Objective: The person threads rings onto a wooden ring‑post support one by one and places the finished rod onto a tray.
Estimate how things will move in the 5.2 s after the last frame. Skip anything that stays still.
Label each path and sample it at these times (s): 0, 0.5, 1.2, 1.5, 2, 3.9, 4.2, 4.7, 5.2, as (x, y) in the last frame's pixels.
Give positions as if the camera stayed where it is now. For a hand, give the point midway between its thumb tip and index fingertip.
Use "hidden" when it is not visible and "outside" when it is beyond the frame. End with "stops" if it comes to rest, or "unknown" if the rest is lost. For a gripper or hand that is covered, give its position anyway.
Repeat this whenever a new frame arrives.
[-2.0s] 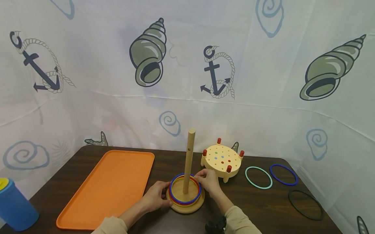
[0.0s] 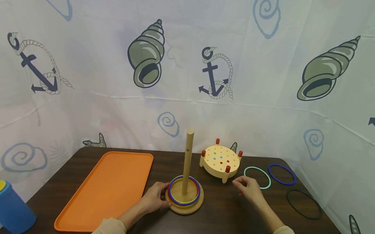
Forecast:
black plastic ring: (304, 204) (304, 204) (304, 204) (304, 204) (304, 204) hidden (286, 186) (272, 170) (253, 157)
right hand: (229, 182) (265, 178) (308, 198) (316, 202) (317, 207) unknown

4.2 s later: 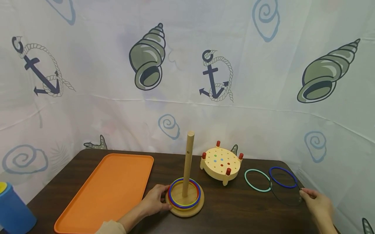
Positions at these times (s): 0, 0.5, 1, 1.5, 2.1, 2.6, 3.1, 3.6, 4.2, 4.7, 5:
black plastic ring: (287, 189) (273, 172) (253, 159) (231, 151) (208, 146) (196, 147) (192, 157) (186, 183) (184, 191) stops
right hand: (296, 191) (278, 171) (258, 154) (238, 144) (215, 137) (203, 139) (199, 149) (192, 172) (190, 179) stops

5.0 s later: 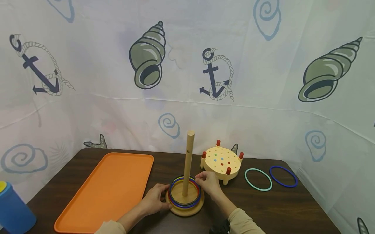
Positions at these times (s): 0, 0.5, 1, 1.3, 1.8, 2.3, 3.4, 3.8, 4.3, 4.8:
right hand: (190, 180) (191, 181) (192, 181) (198, 183) (223, 184) (259, 178) (267, 180) (266, 181) (268, 181) (271, 182)

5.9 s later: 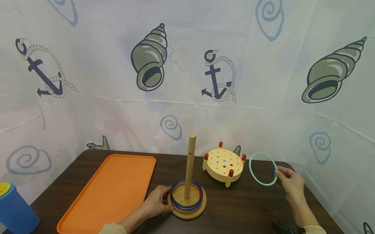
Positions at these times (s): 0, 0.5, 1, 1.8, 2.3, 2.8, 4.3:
mint green plastic ring: (263, 169) (252, 158) (236, 151) (202, 145) (192, 151) (189, 175) (187, 191)
right hand: (270, 169) (257, 156) (242, 146) (210, 137) (200, 143) (195, 166) (192, 179)

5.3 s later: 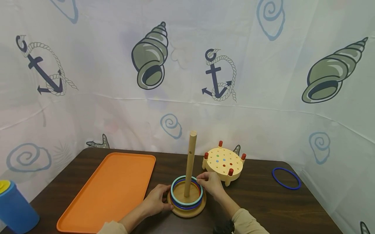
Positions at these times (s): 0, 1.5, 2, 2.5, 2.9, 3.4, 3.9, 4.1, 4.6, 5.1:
right hand: (192, 180) (223, 171) (248, 165) (266, 168) (279, 172) (289, 179) (292, 184) stops

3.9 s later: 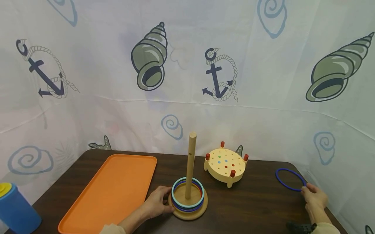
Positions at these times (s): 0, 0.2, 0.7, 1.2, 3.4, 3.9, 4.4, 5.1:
blue plastic ring: (291, 179) (291, 179) (291, 179) (291, 180) hidden hidden (288, 178) (275, 156)

